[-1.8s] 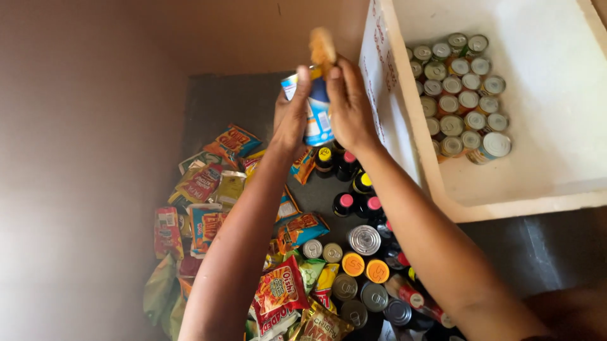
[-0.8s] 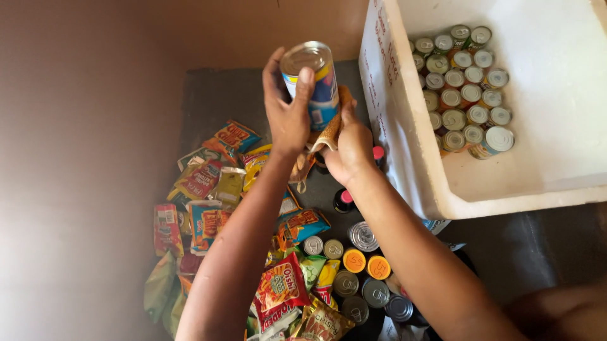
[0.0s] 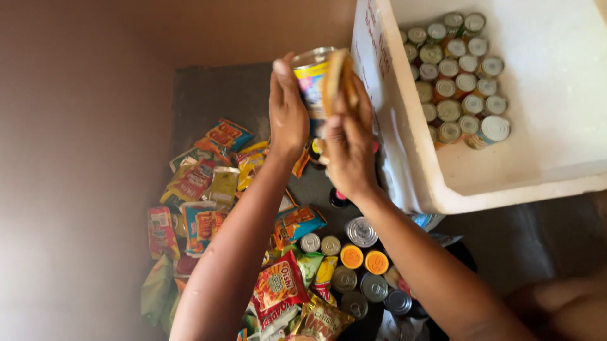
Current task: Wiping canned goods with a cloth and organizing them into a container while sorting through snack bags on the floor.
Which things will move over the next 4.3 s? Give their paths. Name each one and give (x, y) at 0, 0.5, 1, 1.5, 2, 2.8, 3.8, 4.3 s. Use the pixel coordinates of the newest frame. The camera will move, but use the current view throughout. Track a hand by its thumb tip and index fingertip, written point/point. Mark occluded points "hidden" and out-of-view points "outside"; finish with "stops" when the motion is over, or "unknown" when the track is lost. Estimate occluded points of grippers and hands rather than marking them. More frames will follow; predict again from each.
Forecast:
blue evaporated milk can: (315, 83) (320, 110) (311, 92) (286, 102) (327, 112) (544, 80) (458, 147) (464, 141)
orange cloth: (337, 85) (329, 153) (329, 143) (306, 179) (342, 253) (375, 235) stops
left hand: (283, 70)/(299, 59) (303, 88)/(315, 73) (340, 91)/(297, 60) (299, 82)/(270, 58) (330, 101)/(318, 73) (528, 105)/(486, 53) (437, 148)/(439, 149) (468, 99)/(468, 91)
right hand: (336, 119)/(338, 82) (355, 97)/(318, 91) (355, 100)/(332, 86) (325, 138)/(308, 153) (328, 252)/(327, 237) (497, 136)/(485, 80) (450, 181)/(455, 169) (444, 156)/(445, 135)

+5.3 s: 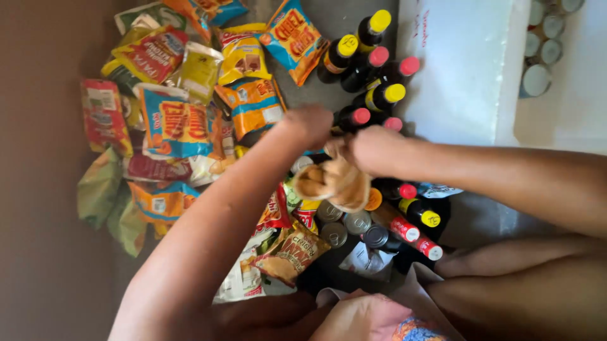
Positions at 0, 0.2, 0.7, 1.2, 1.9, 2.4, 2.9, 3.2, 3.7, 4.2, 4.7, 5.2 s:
blue evaporated milk can: (370, 174) (370, 174) (359, 169) (359, 60) outside outside outside outside outside outside outside outside
orange cloth: (334, 182) (309, 164) (292, 159) (292, 159) (288, 148) outside outside outside outside outside outside outside
left hand: (317, 140)/(319, 135) (318, 123)/(321, 123) (323, 119)/(336, 116) (353, 91)/(379, 35) outside outside outside outside outside outside outside outside
right hand: (355, 157)/(349, 149) (337, 154)/(335, 134) (378, 172)/(368, 155) (378, 97)/(385, 33) (298, 148)/(288, 121) outside outside outside outside outside outside outside

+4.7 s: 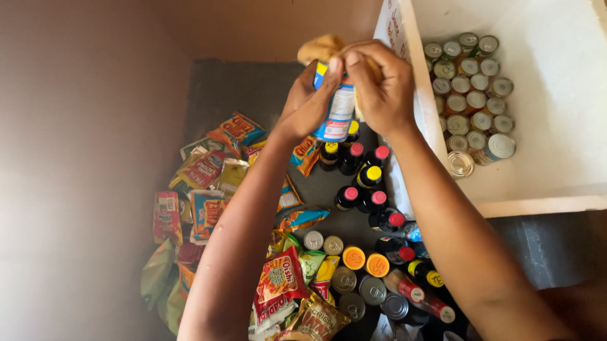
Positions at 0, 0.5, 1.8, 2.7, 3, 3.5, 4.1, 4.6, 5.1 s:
blue evaporated milk can: (335, 102) (303, 63) (337, 68) (338, 86) (330, 71) (346, 102) (319, 130) (352, 102) (486, 103)
orange cloth: (330, 53) (347, 56) (346, 134) (350, 145) (374, 74) (363, 116) (343, 190) (324, 279) (328, 288)
left hand: (339, 62)/(340, 71) (308, 41)/(313, 57) (362, 71)/(318, 49) (356, 92)/(348, 65) (348, 60)/(312, 49) (349, 107)/(350, 62) (342, 132)/(324, 97) (379, 98)/(355, 60) (525, 96)/(483, 56)
right hand: (348, 56)/(343, 58) (326, 101)/(330, 71) (378, 97)/(362, 84) (388, 88)/(359, 69) (371, 88)/(363, 71) (373, 80)/(345, 74) (336, 175)/(336, 180) (329, 265)/(343, 249) (469, 135)/(475, 102)

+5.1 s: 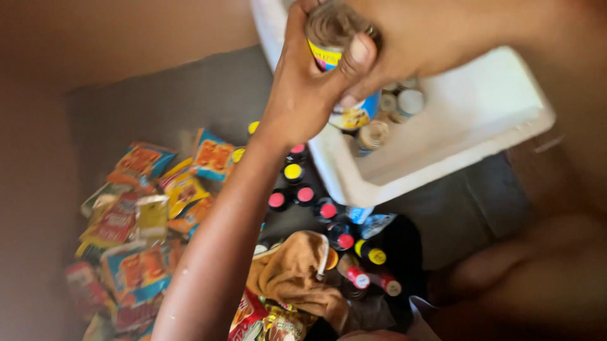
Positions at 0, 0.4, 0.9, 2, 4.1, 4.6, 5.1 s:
blue evaporated milk can: (343, 64) (422, 86) (400, 113) stops
orange cloth: (296, 275) (296, 275) (296, 275) (296, 275) (296, 275) (290, 275) (208, 129)
small red and green can: (260, 244) (260, 244) (260, 244) (260, 244) (145, 186) (153, 150) (167, 134)
left hand: (372, 48)/(332, 7) (438, 85)/(421, 55) (401, 112)/(395, 85) (311, 70)/(308, 76) (191, 178)/(170, 154) (137, 120)/(165, 115) (149, 114)/(174, 98)
right hand: (348, 99)/(347, 59) (427, 107)/(420, 59) (407, 123)/(406, 80) (348, 76)/(345, 73) unknown

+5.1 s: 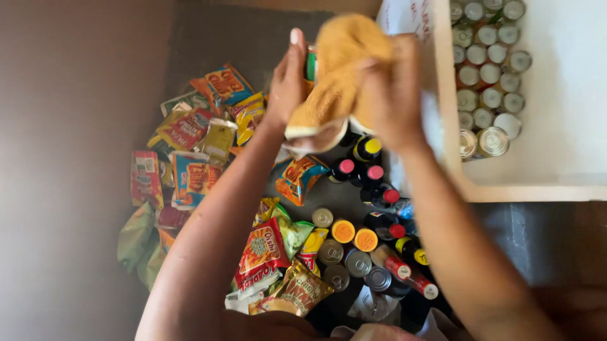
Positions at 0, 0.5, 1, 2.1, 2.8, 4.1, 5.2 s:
orange cloth: (340, 76) (354, 68) (362, 59) (357, 93) (339, 32) (339, 107) (326, 149)
small red and green can: (310, 64) (341, 73) (347, 68) (353, 31) hidden (352, 52) (328, 42)
left hand: (292, 40)/(307, 36) (329, 49)/(347, 64) (333, 32)/(346, 46) (354, 28)/(338, 31) (302, 3)/(353, 17) (319, 35)/(331, 32) (335, 42)/(321, 16)
right hand: (362, 65)/(376, 59) (358, 31)/(354, 37) (383, 25)/(364, 27) (367, 69)/(359, 50) (348, 44)/(363, 6) (360, 72)/(350, 53) (329, 115)/(316, 105)

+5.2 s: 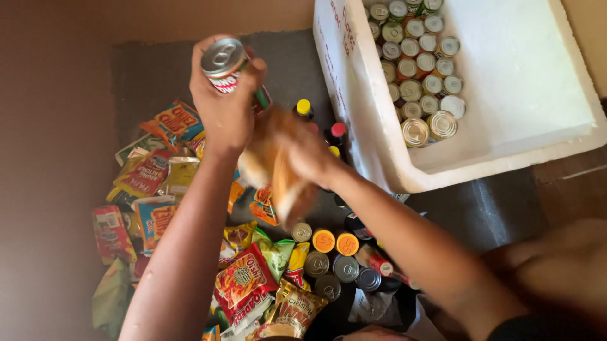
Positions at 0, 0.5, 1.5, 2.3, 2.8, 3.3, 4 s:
orange cloth: (277, 166) (311, 265) (327, 252) stops
small red and green can: (233, 74) (267, 85) (484, 115) hidden hidden hidden hidden
left hand: (252, 68)/(233, 48) (279, 67)/(266, 49) (488, 56)/(476, 38) (495, 112)/(491, 107) (454, 108)/(456, 99) (332, 95)/(322, 110) (300, 227)/(301, 216)
right hand: (271, 134)/(259, 127) (313, 276)/(294, 245) (489, 127)/(483, 93) (450, 141)/(442, 132) (450, 132)/(447, 117) (395, 147)/(389, 138) (298, 233)/(306, 222)

